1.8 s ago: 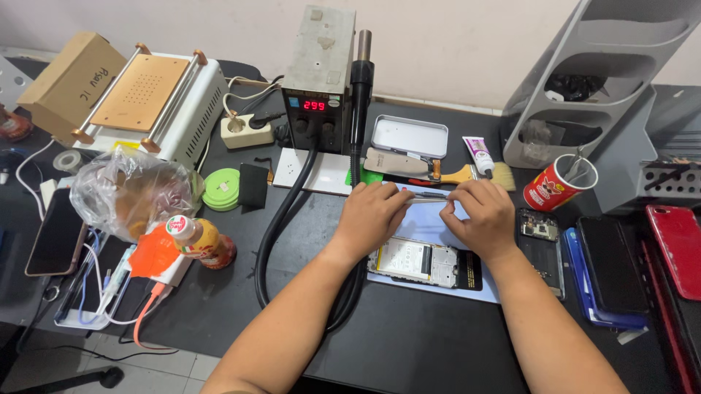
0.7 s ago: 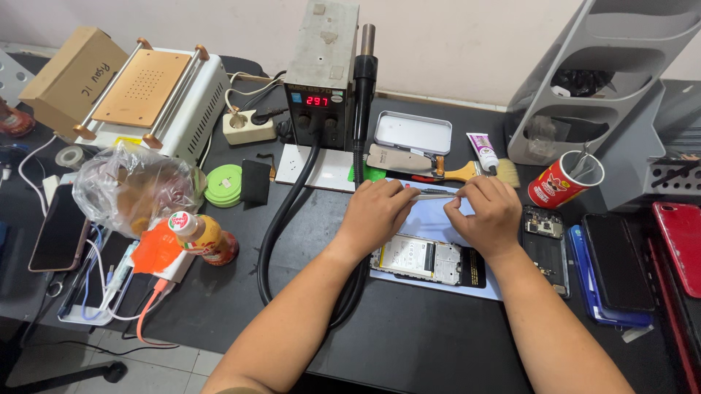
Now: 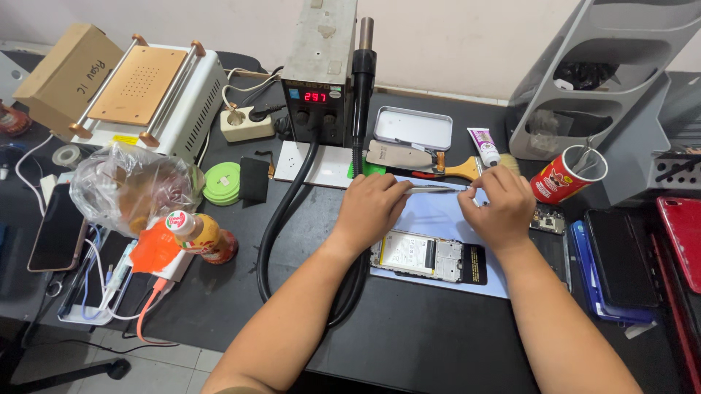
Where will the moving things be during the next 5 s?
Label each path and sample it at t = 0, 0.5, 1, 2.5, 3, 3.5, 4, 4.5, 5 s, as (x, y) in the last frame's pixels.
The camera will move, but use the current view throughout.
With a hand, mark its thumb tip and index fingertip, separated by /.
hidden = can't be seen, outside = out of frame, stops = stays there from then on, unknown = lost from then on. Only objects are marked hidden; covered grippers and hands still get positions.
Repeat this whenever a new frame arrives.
right hand: (472, 188)/(478, 192) (446, 198)/(452, 189) (449, 197)/(455, 194) (450, 200)/(450, 195) (449, 194)/(454, 192) (444, 194)/(450, 189) (452, 196)/(453, 186) (454, 199)/(455, 192) (456, 198)/(458, 192)

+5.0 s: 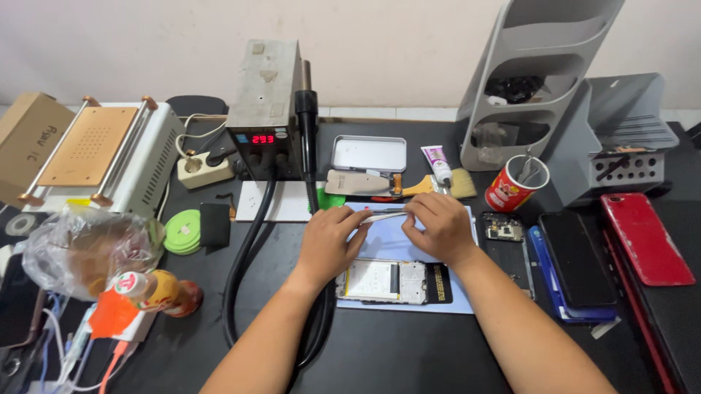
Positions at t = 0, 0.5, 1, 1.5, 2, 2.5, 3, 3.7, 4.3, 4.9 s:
metal tweezers: (387, 216) (383, 213) (381, 215) (379, 216) (381, 215) (381, 214) (382, 215) (382, 216) (378, 220) (389, 186)
left hand: (367, 228)/(369, 214) (370, 226)/(373, 212) (369, 227)/(370, 214) (369, 228)/(371, 216) (370, 227)/(371, 214) (371, 225)/(373, 213) (371, 226)/(372, 213) (369, 226)/(371, 214) (368, 228)/(367, 214) (364, 217)/(336, 194)
right hand: (409, 216)/(410, 211) (408, 215)/(400, 206) (408, 217)/(399, 209) (406, 216)/(398, 210) (408, 213)/(399, 208) (407, 214)/(399, 208) (407, 215)/(401, 208) (405, 218)/(401, 211) (386, 227)/(386, 219) (411, 201)/(410, 191)

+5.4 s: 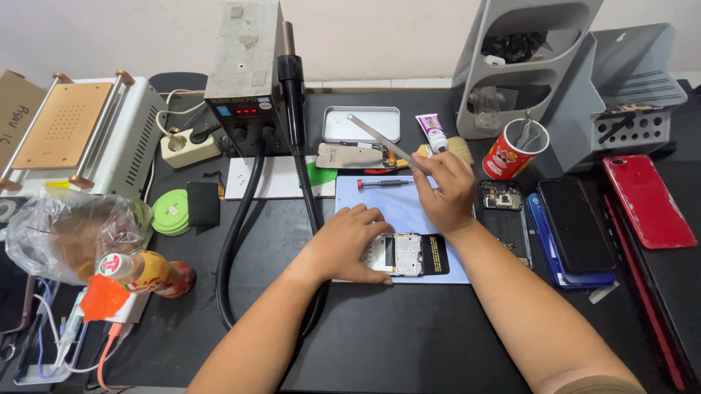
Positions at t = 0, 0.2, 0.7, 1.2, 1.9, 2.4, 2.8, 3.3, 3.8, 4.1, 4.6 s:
metal tweezers: (392, 147) (397, 146) (429, 119) (417, 138) (435, 185) (423, 220) (436, 225) (434, 229) stops
disassembled phone frame with battery: (379, 254) (379, 258) (334, 199) (316, 201) (314, 198) (317, 200) (316, 203) (348, 198) (336, 203) (337, 204) (365, 199)
left hand: (387, 284)/(388, 234) (384, 284)/(388, 238) (307, 186)/(358, 181) (284, 181)/(344, 177) (280, 179)/(342, 171) (286, 179)/(346, 174) (289, 179)/(349, 176) (321, 177)/(359, 175) (330, 198)/(350, 181) (333, 201)/(350, 183) (369, 202)/(356, 171)
right hand: (414, 170)/(416, 157) (416, 167)/(418, 156) (439, 153)/(436, 146) (435, 164)/(428, 157) (455, 173)/(441, 186) (444, 175)/(443, 203) (435, 175)/(436, 202) (431, 179)/(434, 205) (427, 181)/(430, 207) (425, 181)/(429, 206) (416, 197)/(404, 193)

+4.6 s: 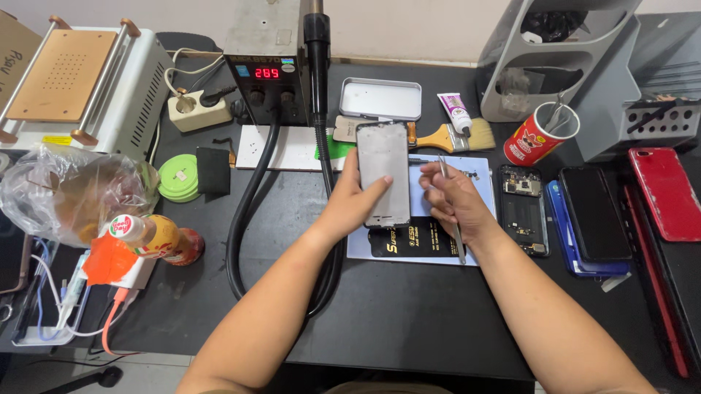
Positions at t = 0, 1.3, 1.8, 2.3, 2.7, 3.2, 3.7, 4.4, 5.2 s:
metal tweezers: (452, 213) (440, 224) (444, 213) (445, 211) (446, 215) (439, 215) (437, 217) (450, 210) (447, 212)
disassembled phone frame with battery: (384, 175) (393, 189) (395, 184) (394, 182) (398, 178) (390, 189) (386, 194) (370, 188) (375, 193)
left hand: (389, 178)/(376, 145) (512, 299)/(529, 263) (367, 214)/(357, 187) outside (389, 255)/(378, 245) (354, 159)/(395, 160) (354, 159)/(403, 170) (334, 151)/(388, 155) (345, 153)/(399, 156)
right hand: (437, 176)/(423, 172) (412, 193)/(414, 194) (415, 187)/(415, 187) (417, 186)/(418, 184) (419, 184)/(417, 183) (409, 191)/(406, 189) (409, 194)/(402, 197) (451, 164)/(429, 172) (442, 173)/(431, 179)

